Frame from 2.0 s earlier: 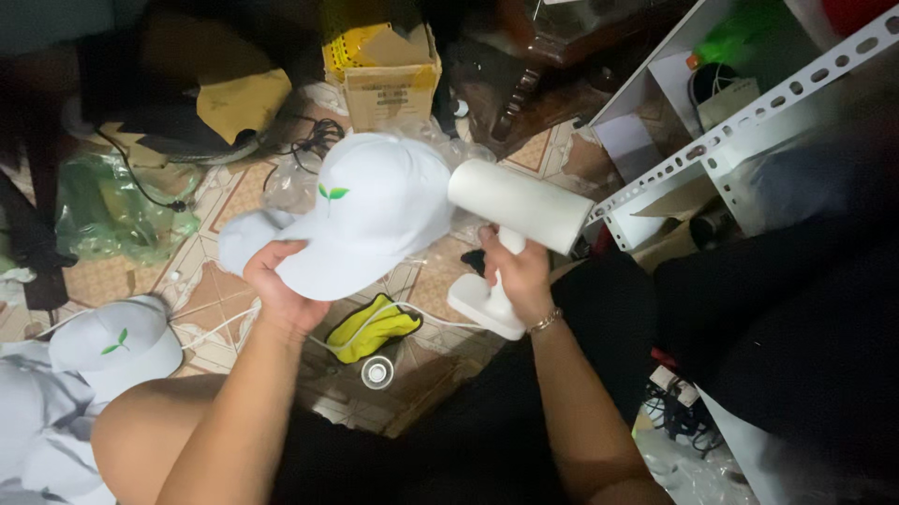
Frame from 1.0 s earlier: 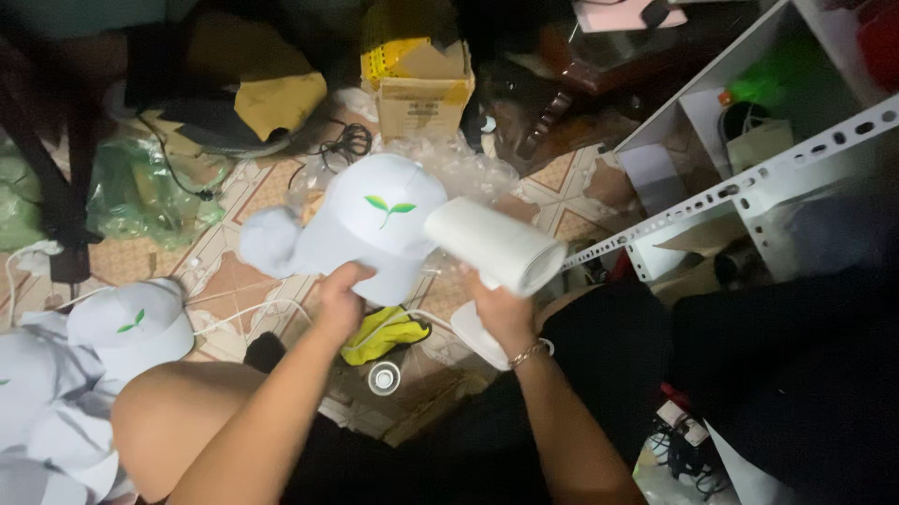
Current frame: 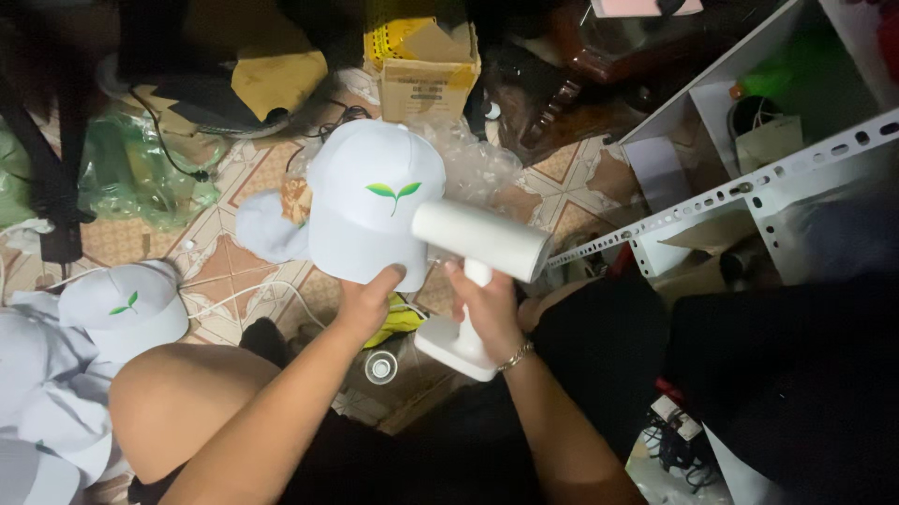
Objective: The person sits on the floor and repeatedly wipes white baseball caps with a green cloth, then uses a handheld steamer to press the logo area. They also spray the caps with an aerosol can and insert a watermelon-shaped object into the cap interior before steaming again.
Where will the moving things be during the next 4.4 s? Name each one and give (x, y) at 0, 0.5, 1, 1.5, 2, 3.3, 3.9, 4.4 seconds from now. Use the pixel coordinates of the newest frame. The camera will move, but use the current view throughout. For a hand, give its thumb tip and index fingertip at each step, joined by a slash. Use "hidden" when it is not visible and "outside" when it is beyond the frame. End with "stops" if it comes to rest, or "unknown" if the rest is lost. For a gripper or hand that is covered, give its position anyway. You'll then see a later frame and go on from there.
white baseball cap with green sprout logo: (374, 202) (372, 197) (369, 195) (373, 198) (433, 193) (471, 221) (455, 228) (416, 234)
white handheld steamer: (478, 267) (468, 272) (480, 260) (466, 278) (536, 251) (600, 191) (606, 185) (610, 202)
left hand: (398, 271)/(396, 253) (403, 273)/(399, 254) (393, 273)/(391, 251) (393, 273)/(393, 256) (398, 272)/(410, 241) (408, 321)/(437, 254) (387, 317)/(408, 272) (339, 305)/(364, 260)
right hand: (447, 270)/(453, 269) (445, 282)/(452, 273) (450, 272)/(458, 266) (442, 283)/(449, 284) (510, 263)/(513, 258) (577, 236)/(576, 225) (582, 233)/(581, 221) (595, 239)/(597, 220)

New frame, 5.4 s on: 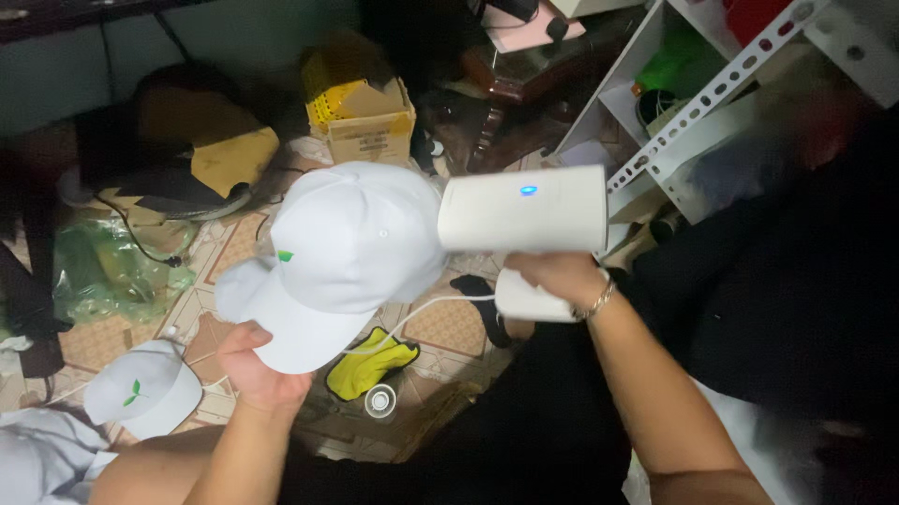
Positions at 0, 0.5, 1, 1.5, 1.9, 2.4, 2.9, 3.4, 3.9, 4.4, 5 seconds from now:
white baseball cap with green sprout logo: (346, 258) (346, 251) (338, 287) (363, 343) (373, 366) (389, 373) (341, 291) (343, 272) (331, 261) stops
white handheld steamer: (527, 230) (512, 264) (532, 280) (529, 259) (504, 278) (481, 274) (503, 238) (451, 298) (457, 286) (462, 302) (470, 301)
left hand: (260, 333)/(288, 269) (263, 326)/(296, 270) (241, 347)/(277, 275) (245, 372)/(286, 297) (262, 392)/(319, 332) (305, 399)/(354, 349) (310, 333)/(322, 284) (344, 324)/(340, 282) (351, 333)/(341, 289) (306, 334)/(318, 277) (289, 339)/(311, 281)
right hand: (505, 271)/(512, 274) (491, 275)/(497, 272) (512, 292)/(517, 274) (520, 298)/(508, 270) (518, 301)/(495, 278) (497, 304)/(476, 278) (498, 267)/(501, 239) (441, 302)/(439, 292) (435, 314)/(432, 304) (442, 318)/(446, 320) (456, 316)/(455, 316)

